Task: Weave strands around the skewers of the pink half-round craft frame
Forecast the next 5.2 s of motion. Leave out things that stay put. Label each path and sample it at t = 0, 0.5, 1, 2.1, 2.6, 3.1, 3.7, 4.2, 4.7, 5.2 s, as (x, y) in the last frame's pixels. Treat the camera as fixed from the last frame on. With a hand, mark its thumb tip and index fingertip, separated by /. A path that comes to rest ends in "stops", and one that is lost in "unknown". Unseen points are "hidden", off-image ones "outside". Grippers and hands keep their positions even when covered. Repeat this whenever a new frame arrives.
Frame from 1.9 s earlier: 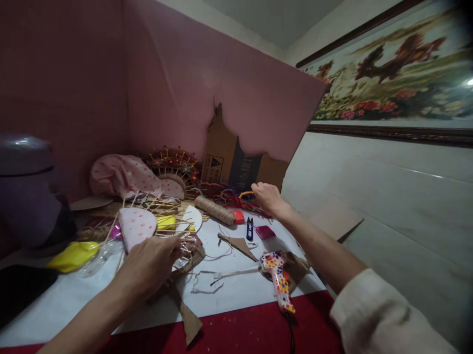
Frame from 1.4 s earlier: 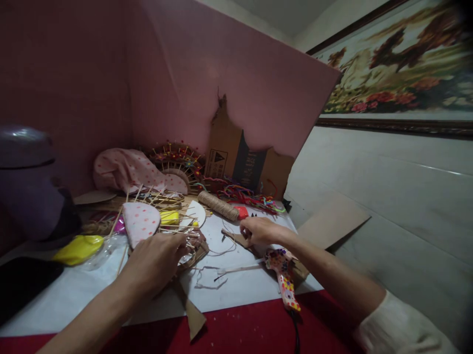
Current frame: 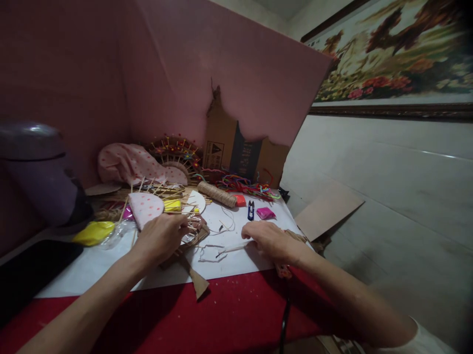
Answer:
pink half-round craft frame with skewers: (146, 206) (146, 206) (146, 206) (146, 206) (145, 200) (145, 210) (140, 172) (159, 166) (141, 174) (152, 181)
thin jute twine strand: (225, 224) (225, 224) (225, 224) (225, 224) (225, 224) (225, 224) (225, 224) (230, 211) (242, 225) (227, 232)
floral hot glue gun: (282, 265) (273, 241) (283, 242) (285, 245) stops
magenta clay packet: (265, 212) (265, 212) (265, 212) (262, 197) (258, 198) (253, 200) stops
left hand: (188, 226)/(187, 230) (188, 225)/(186, 232) (188, 224)/(186, 231) (187, 225)/(185, 233) (171, 202)/(168, 204) (136, 204)/(140, 207) (148, 178)/(149, 170) (167, 172)/(165, 160) (150, 180)/(146, 172) (157, 186)/(155, 178)
right hand: (255, 242)/(245, 241) (266, 260)/(275, 248) (287, 251)/(286, 244) (264, 204)/(261, 200) (227, 204)/(226, 203) (173, 252)/(170, 245) (227, 187)/(223, 184) (237, 206)/(237, 191) (259, 198)/(256, 205) (243, 235)/(227, 205)

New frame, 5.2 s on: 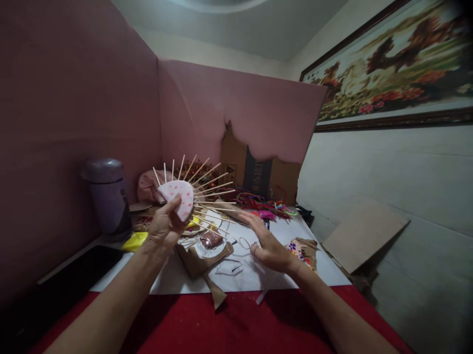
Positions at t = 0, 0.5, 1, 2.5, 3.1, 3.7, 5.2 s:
pink half-round craft frame with skewers: (178, 197) (193, 202) (205, 209) (208, 215) (197, 210) stops
thin jute twine strand: (242, 244) (250, 242) (238, 246) (235, 243) (247, 249) (251, 240) (238, 242)
left hand: (183, 199)/(182, 193) (197, 206)/(196, 200) (211, 213)/(211, 210) (213, 219)/(216, 211) (205, 215)/(208, 206) (200, 214)/(204, 206) (200, 212)/(201, 206)
right hand: (257, 246)/(240, 216) (267, 236)/(248, 217) (246, 233)/(242, 237) (233, 251)/(233, 254) (246, 239)/(247, 249) (262, 231)/(262, 243) (243, 248)/(249, 260)

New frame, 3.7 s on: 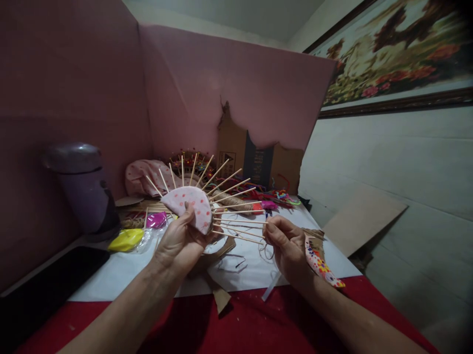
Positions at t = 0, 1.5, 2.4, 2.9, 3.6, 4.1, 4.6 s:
pink half-round craft frame with skewers: (190, 206) (191, 204) (198, 205) (197, 205) (207, 208) (205, 207) (200, 206)
thin jute twine strand: (255, 234) (241, 236) (233, 253) (232, 246) (237, 249) (239, 243) (239, 240)
left hand: (197, 207)/(201, 199) (196, 206)/(197, 198) (207, 210)/(207, 207) (207, 210)/(206, 205) (215, 212)/(217, 211) (215, 216)/(217, 211) (215, 216)/(215, 214)
right hand: (270, 225)/(270, 238) (248, 244)/(256, 258) (239, 279)/(249, 286) (230, 264)/(226, 253) (236, 248)/(233, 255) (239, 247)/(236, 254) (240, 248)/(234, 251)

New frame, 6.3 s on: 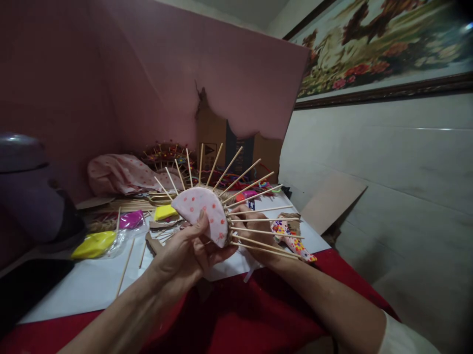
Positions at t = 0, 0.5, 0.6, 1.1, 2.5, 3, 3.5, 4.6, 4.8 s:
pink half-round craft frame with skewers: (202, 211) (187, 207) (181, 205) (168, 202) (208, 216) (205, 213) (201, 212) (174, 203) (168, 199)
thin jute twine strand: (231, 220) (231, 218) (231, 221) (235, 216) (234, 227) hidden hidden (239, 212) (235, 205)
left hand: (211, 218)/(222, 218) (198, 213)/(199, 211) (194, 210)/(194, 209) (185, 207)/(181, 205) (213, 221)/(223, 222) (216, 221)/(222, 220) (220, 230)/(221, 224) (198, 215)/(194, 202) (195, 213)/(191, 199)
right hand: (233, 216)/(230, 222) (237, 210)/(235, 214) (241, 208)/(240, 213) (250, 210)/(249, 208) (237, 220)/(232, 221) unknown

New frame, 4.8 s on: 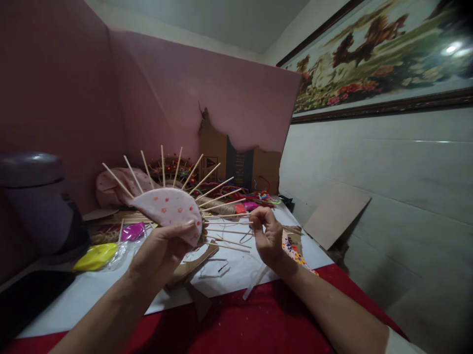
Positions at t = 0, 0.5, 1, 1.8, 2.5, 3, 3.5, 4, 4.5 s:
pink half-round craft frame with skewers: (171, 211) (182, 217) (198, 230) (187, 222) (181, 218) (178, 216) (190, 224) (211, 243) (207, 240)
thin jute twine strand: (235, 217) (240, 220) (231, 230) (235, 225) (235, 223) (238, 219) (232, 227) (237, 243) (234, 242)
left hand: (196, 225)/(193, 211) (197, 231)/(199, 222) (212, 241)/(218, 229) (203, 231)/(206, 219) (197, 228)/(198, 215) (196, 227)/(198, 216) (198, 232)/(206, 225) (219, 254)/(226, 246) (216, 245)/(223, 238)
right hand: (253, 219)/(253, 222) (253, 214)/(253, 219) (234, 226)/(235, 233) (242, 214)/(247, 224) (252, 209)/(255, 220) (253, 214)/(257, 224) (243, 220)/(244, 225) (232, 230)/(230, 236) (230, 229)/(232, 234)

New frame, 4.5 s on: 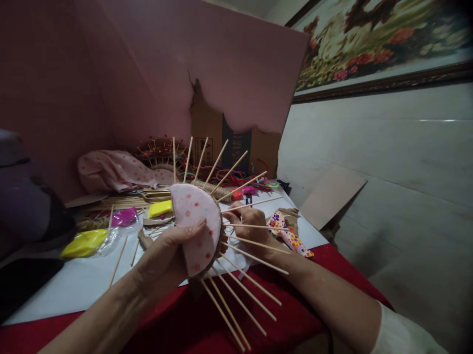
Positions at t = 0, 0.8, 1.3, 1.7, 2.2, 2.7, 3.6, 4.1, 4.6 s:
pink half-round craft frame with skewers: (198, 225) (180, 212) (179, 211) (191, 226) (192, 230) (195, 232) (192, 231) (189, 236) (193, 243)
thin jute twine strand: (229, 225) (226, 207) (226, 203) (221, 220) (219, 223) (221, 226) (235, 208) (240, 208) (229, 215)
left hand: (209, 229)/(216, 222) (193, 217)/(192, 210) (194, 221)/(196, 214) (201, 228)/(209, 225) (200, 224)/(211, 225) (203, 231)/(213, 226) (200, 234)/(207, 220) (203, 233)/(206, 225) (206, 233)/(211, 232)
right hand: (225, 213)/(227, 218) (242, 199)/(249, 207) (244, 192)/(251, 199) (223, 213)/(232, 217) (219, 220)/(227, 225) (220, 219)/(225, 226) (262, 179)/(264, 194) (258, 180)/(265, 186) (233, 201)/(240, 206)

